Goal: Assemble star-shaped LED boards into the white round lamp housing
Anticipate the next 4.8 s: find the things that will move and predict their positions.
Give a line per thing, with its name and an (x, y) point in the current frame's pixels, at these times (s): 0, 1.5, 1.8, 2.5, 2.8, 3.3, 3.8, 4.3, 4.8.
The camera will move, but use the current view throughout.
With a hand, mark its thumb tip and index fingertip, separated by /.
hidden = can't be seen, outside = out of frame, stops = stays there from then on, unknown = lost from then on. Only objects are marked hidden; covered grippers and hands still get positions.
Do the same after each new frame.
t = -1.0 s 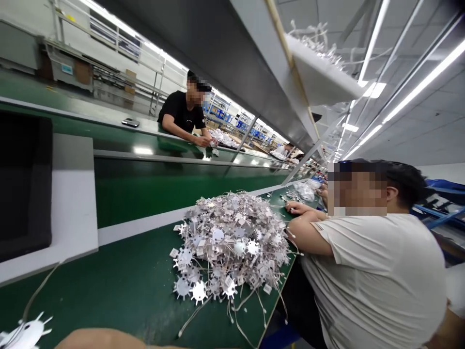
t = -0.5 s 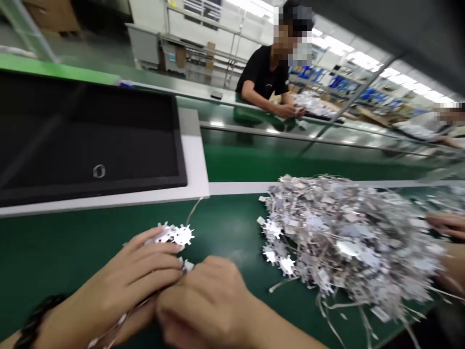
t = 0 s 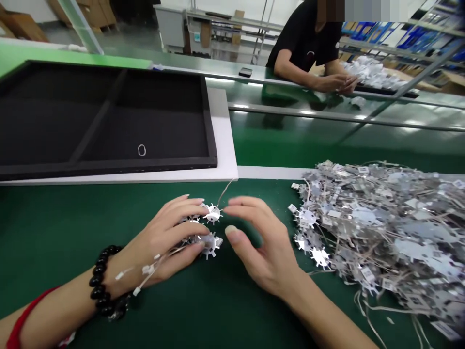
star-shaped LED board with wire and tag: (213, 213) (251, 234) (265, 223) (246, 233) (286, 211) (280, 204) (242, 197) (245, 212) (350, 233)
small bunch of wired star-shaped LED boards: (198, 236) (207, 237) stops
left hand: (195, 238)/(209, 234) (188, 235)/(208, 231) (189, 237)/(209, 229) (187, 238)/(207, 239) (188, 239)/(207, 240) (190, 241)/(208, 243) stops
right hand: (227, 229)/(220, 215) (281, 208)/(280, 219) (274, 210)/(279, 223) (288, 198)/(285, 208) (295, 186)/(286, 197) (312, 196)/(309, 163) (276, 209)/(291, 165) (264, 214)/(279, 165) (258, 222)/(282, 171)

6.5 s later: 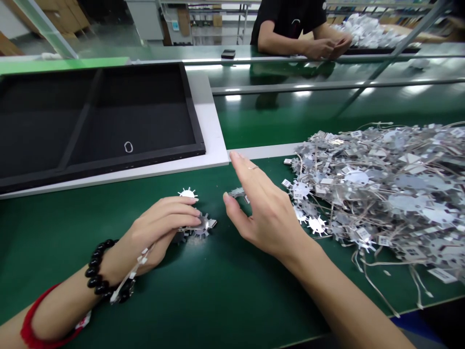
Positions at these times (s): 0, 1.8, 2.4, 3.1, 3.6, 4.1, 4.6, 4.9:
star-shaped LED board with wire and tag: (238, 193) (195, 252) (192, 239) (187, 230) (187, 226) (188, 225) (190, 227) (187, 233)
small bunch of wired star-shaped LED boards: (194, 218) (140, 205) stops
left hand: (176, 220)/(199, 225) (190, 259)/(188, 219) (182, 232)/(190, 235) (181, 226)/(191, 213) (179, 222)/(191, 215) (181, 222)/(191, 211) (182, 227)/(194, 215) (185, 237)/(198, 222)
right hand: (232, 191)/(229, 156) (199, 269)/(162, 231) (203, 239)/(178, 205) (200, 227)/(208, 230) (187, 253)/(192, 216) (196, 239)/(191, 228) (193, 246)/(193, 231) (189, 246)/(195, 237)

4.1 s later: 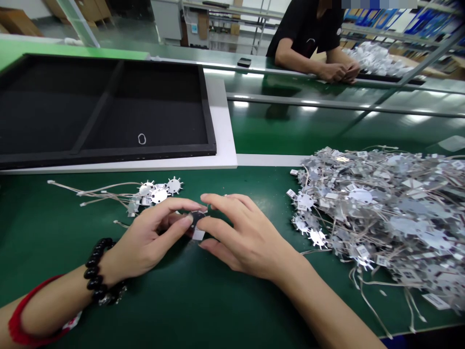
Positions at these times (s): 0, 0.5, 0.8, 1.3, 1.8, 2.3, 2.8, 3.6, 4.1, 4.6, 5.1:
star-shaped LED board with wire and tag: (198, 222) (198, 224) (196, 230) (196, 232) (198, 230) (197, 229) (194, 229) stops
left hand: (190, 218)/(202, 209) (191, 223)/(204, 213) (193, 233)/(208, 220) (196, 235)/(206, 217) (191, 222)/(202, 214) (189, 219)/(203, 211) (187, 221)/(203, 213) (193, 230)/(203, 213) stops
right hand: (205, 236)/(200, 225) (201, 243)/(200, 229) (199, 242)/(203, 235) (197, 242)/(204, 232) (195, 242)/(199, 224) (199, 240)/(196, 224) (209, 230)/(197, 225) (200, 238)/(199, 223) (203, 235)/(201, 224) stops

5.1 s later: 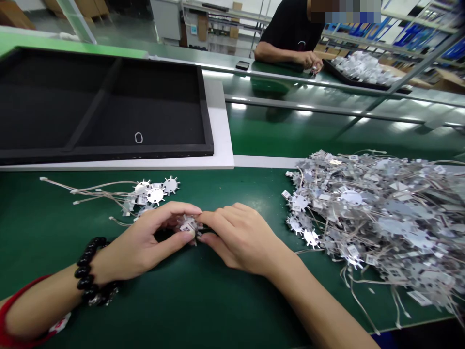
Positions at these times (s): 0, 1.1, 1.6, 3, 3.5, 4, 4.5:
left hand: (191, 229)/(200, 213) (193, 235)/(195, 228) (193, 236)/(192, 230) (185, 231)/(193, 230) stops
right hand: (201, 234)/(198, 223) (200, 233)/(198, 224) (198, 237)/(199, 224) (195, 242)/(198, 227) (197, 240)/(200, 227) stops

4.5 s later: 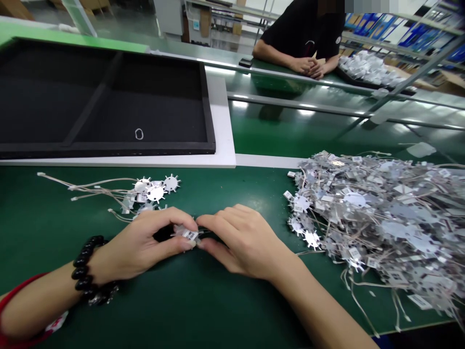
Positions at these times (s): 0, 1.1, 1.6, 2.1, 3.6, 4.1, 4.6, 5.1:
star-shaped LED board with wire and tag: (188, 234) (192, 229) (189, 223) (189, 225) (188, 228) (188, 228) (184, 235) (183, 246)
left hand: (192, 237)/(195, 232) (188, 233)/(193, 231) (185, 228)/(192, 210) (186, 229)/(194, 212) (189, 230)/(196, 225) (190, 230)/(194, 227) (187, 240)/(192, 238) (184, 252)/(190, 248)
right hand: (199, 240)/(197, 227) (199, 239)/(196, 223) (198, 237)/(196, 227) (200, 238)/(196, 232) (202, 234)/(198, 235) (202, 237)/(200, 235) (195, 248)/(195, 243) (198, 253)/(198, 255)

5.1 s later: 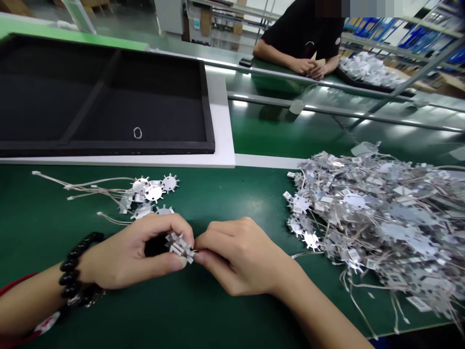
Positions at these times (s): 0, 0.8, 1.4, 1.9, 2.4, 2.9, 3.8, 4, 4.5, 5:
star-shaped LED board with wire and tag: (181, 247) (184, 241) (187, 239) (185, 239) (186, 238) (187, 238) (187, 236) stops
left hand: (182, 253)/(187, 249) (186, 246)/(197, 240) (187, 244)/(196, 237) (185, 243)/(196, 236) (187, 241)/(196, 236) (188, 242)/(196, 237) (189, 239)/(198, 235) stops
right hand: (196, 254)/(196, 256) (202, 249)/(201, 252) (202, 243)/(211, 254) (200, 245)/(209, 252) (202, 241)/(205, 246) (202, 242)/(207, 248) (196, 248)/(207, 250) stops

